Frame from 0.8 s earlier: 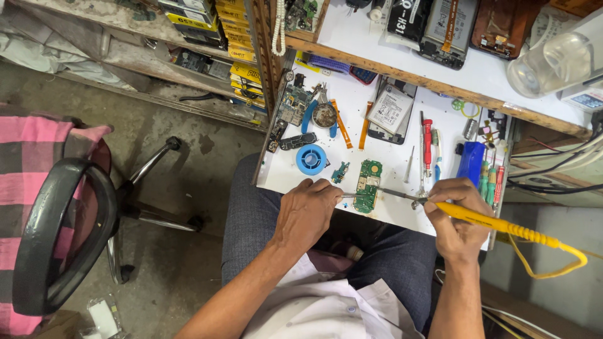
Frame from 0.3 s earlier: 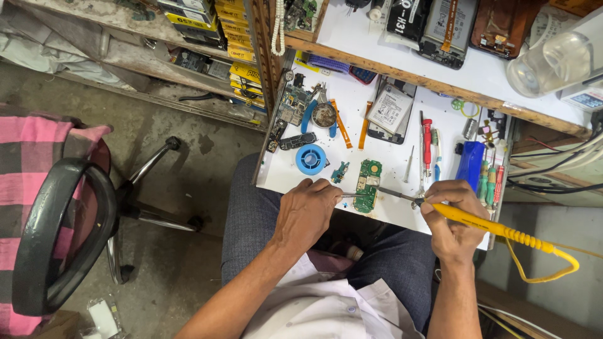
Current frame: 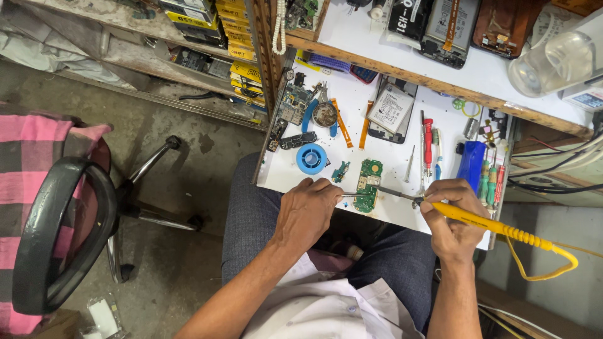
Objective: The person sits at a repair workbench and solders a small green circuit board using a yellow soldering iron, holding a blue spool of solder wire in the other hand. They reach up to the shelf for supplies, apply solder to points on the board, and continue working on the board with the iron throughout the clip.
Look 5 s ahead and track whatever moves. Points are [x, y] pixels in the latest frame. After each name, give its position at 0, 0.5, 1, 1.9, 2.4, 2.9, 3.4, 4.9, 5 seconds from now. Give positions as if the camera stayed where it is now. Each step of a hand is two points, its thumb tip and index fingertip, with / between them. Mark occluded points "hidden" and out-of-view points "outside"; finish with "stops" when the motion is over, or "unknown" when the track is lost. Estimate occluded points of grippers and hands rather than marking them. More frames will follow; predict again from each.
yellow soldering iron: [467, 217] [454, 209] [455, 208] [459, 212] [459, 214] [469, 219] [467, 217] stops
right hand: [426, 202]/[432, 199] [413, 197]/[419, 193] [414, 195]/[421, 192] [418, 199]/[425, 195] [417, 199]/[423, 194] [428, 202]/[435, 200] [426, 201]/[433, 199] stops

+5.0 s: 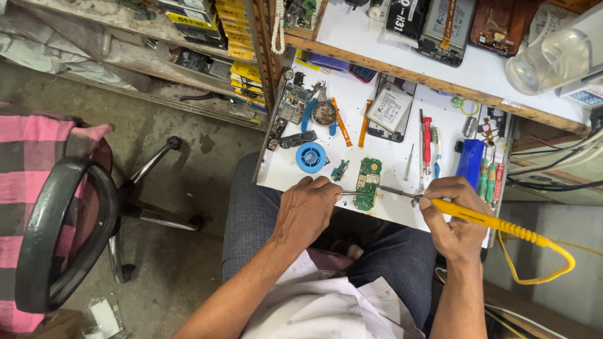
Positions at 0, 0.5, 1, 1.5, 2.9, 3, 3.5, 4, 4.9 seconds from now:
yellow soldering iron: [464, 214] [465, 213] [473, 218] [465, 219] [458, 255] [458, 255] [458, 255] [454, 253] [451, 256]
right hand: [425, 199]/[431, 194] [425, 198]/[430, 193] [429, 201]/[436, 199] [423, 203]/[430, 201] [420, 230]/[432, 229] [421, 230]/[432, 229] [421, 228]/[431, 228] [418, 227]/[426, 226] [416, 228]/[424, 226]

